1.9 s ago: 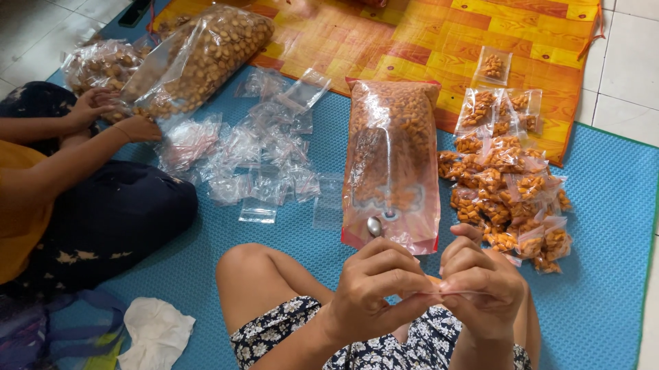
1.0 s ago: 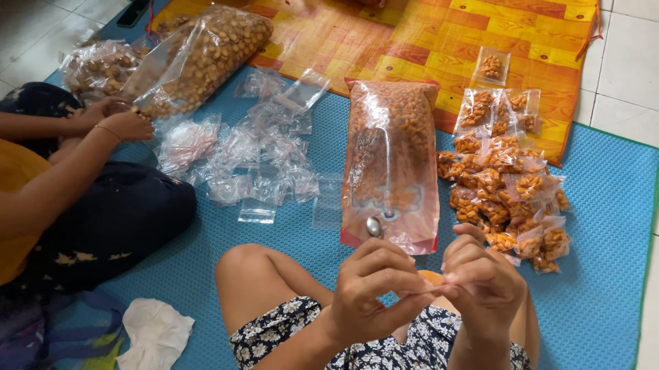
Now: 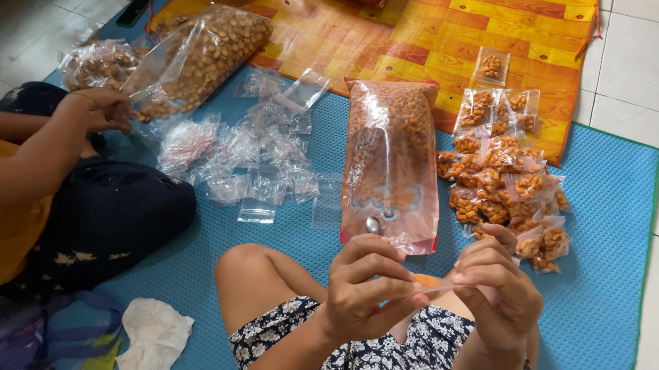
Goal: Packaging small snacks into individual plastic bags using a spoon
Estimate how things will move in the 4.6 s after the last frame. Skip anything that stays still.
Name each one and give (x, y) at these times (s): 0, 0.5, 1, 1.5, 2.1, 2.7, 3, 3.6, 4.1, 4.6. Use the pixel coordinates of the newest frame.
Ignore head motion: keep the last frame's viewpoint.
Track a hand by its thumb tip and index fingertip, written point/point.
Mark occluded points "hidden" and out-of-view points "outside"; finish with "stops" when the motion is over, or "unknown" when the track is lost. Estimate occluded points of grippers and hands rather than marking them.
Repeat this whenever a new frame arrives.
small zip bag filled with orange snacks: (430, 284) (435, 285) (439, 286) (417, 237) (409, 222) (516, 243) (505, 240) stops
small clear zip bag: hidden hidden hidden hidden hidden hidden hidden hidden (293, 193) (310, 190)
left hand: (427, 296)/(414, 291) (429, 304)/(421, 291) (424, 299)/(419, 290) (417, 260)/(410, 227) (402, 264)/(382, 211) (300, 240)/(298, 228) (298, 218)/(295, 211) (303, 191)/(310, 178) (294, 191)/(297, 193) (316, 191)/(317, 187)
right hand: (458, 285)/(457, 283) (470, 285)/(472, 289) (475, 290)/(477, 289) (468, 261)/(455, 203) (401, 230)/(401, 223) (521, 229)/(552, 228) (487, 254)/(523, 235) (475, 255)/(491, 249) (473, 254)/(489, 250) (445, 244)/(448, 229)

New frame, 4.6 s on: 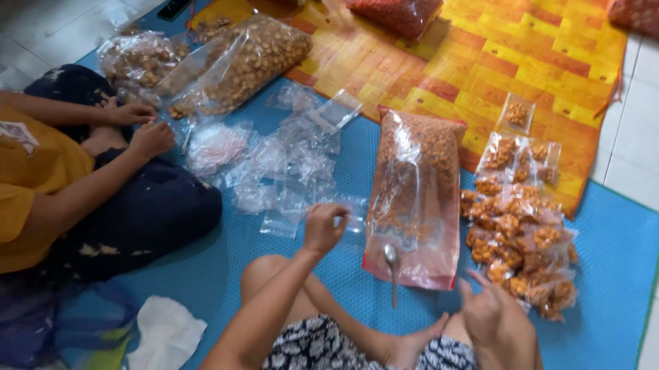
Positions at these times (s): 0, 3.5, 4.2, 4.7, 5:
small clear zip bag: (341, 215) hidden (385, 311) (397, 304) (396, 299)
right hand: (465, 285)/(470, 271) (410, 299)/(407, 296) (392, 318)/(389, 319) (402, 311)/(408, 310) (398, 306)/(398, 293)

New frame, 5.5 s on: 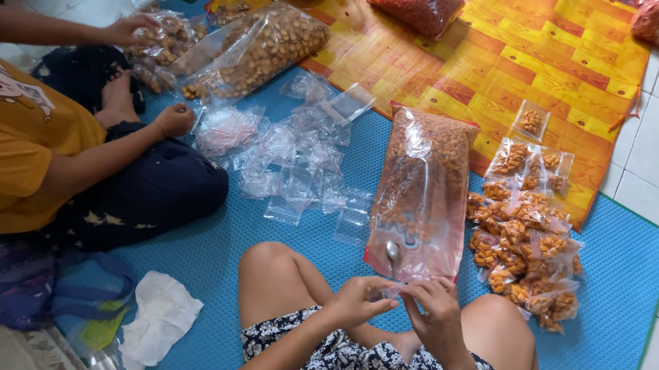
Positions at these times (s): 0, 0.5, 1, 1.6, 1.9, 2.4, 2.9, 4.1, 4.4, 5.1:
small clear zip bag: (394, 291) (419, 262) (423, 263) (419, 262) (423, 272) (411, 269) (394, 278) (371, 280) (371, 284) (376, 281)
metal spoon: (392, 261) (392, 261) (392, 261) (392, 261) (392, 261) (392, 261) hidden (407, 265) (422, 250) hidden
left hand: (397, 305)/(400, 287) (375, 324)/(377, 312) (371, 339)/(382, 337) (413, 300)/(411, 229) (432, 304)/(449, 265) (402, 272)/(426, 253) (397, 306)/(417, 253) (380, 295)/(381, 275) (379, 299)/(380, 279) (385, 297)/(386, 276)
right hand: (403, 295)/(401, 289) (447, 268)/(452, 273) (455, 270)/(459, 272) (433, 271)/(435, 270) (418, 278)/(423, 279) (419, 278)/(415, 279) (401, 297)/(407, 295) (407, 287)/(409, 289) (427, 265)/(429, 261) (397, 249)/(408, 240)

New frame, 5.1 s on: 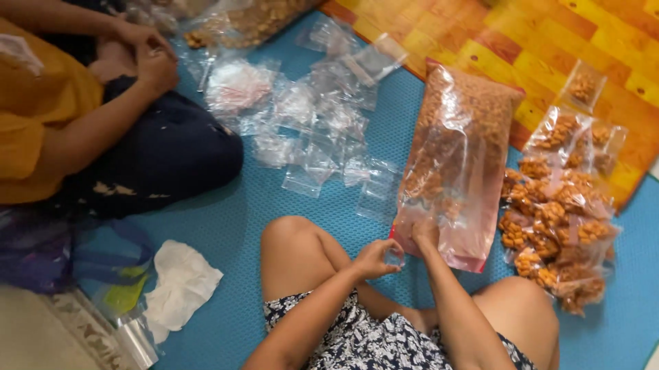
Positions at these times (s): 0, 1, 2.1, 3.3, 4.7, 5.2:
metal spoon: hidden hidden (415, 231) (417, 262) (415, 240) (428, 243)
left hand: (401, 273)/(403, 252) (398, 270)/(400, 249) (402, 261)/(400, 239) stops
right hand: (415, 222)/(427, 212) (422, 212)/(427, 198) (418, 249)/(419, 235) (430, 295)/(426, 270) (420, 257)/(421, 243) (438, 268)/(436, 251)

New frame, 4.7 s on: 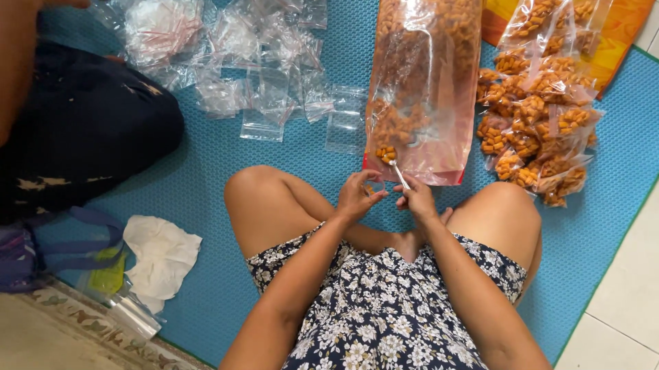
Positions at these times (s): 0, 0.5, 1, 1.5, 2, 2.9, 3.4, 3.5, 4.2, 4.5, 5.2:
metal spoon: (397, 172) (409, 172) (395, 190) (416, 173) (388, 183) (400, 197) (407, 179) (410, 174) (391, 172) (403, 178) (401, 201)
right hand: (404, 188)/(404, 174) (422, 196)/(419, 178) (416, 224)/(406, 198) (418, 194)/(422, 177) (389, 200)/(392, 184) (417, 224)/(410, 202) (418, 216)/(415, 188) (419, 199)/(417, 177) (399, 186)/(396, 174) (413, 196)/(409, 182) (415, 229)/(408, 205)

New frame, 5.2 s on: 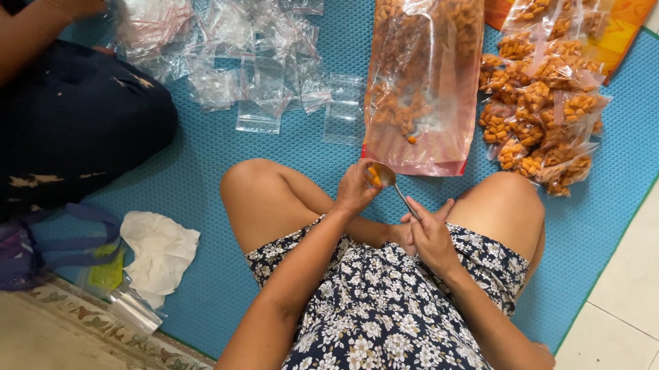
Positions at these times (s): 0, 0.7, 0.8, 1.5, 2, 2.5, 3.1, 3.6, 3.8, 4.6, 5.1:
metal spoon: (399, 192) (423, 157) (417, 154) (392, 163) (400, 172) (400, 190) (402, 175) (398, 157) (396, 154) (404, 165) (396, 189)
right hand: (414, 221)/(407, 197) (420, 172)/(428, 157) (415, 171)/(421, 156) (398, 177)/(395, 162) (413, 195)/(408, 176) (415, 217)/(408, 194) (406, 193)/(410, 177) (400, 173)/(399, 160) (397, 165)/(397, 151) (417, 187)/(411, 170) (413, 218)/(405, 194)

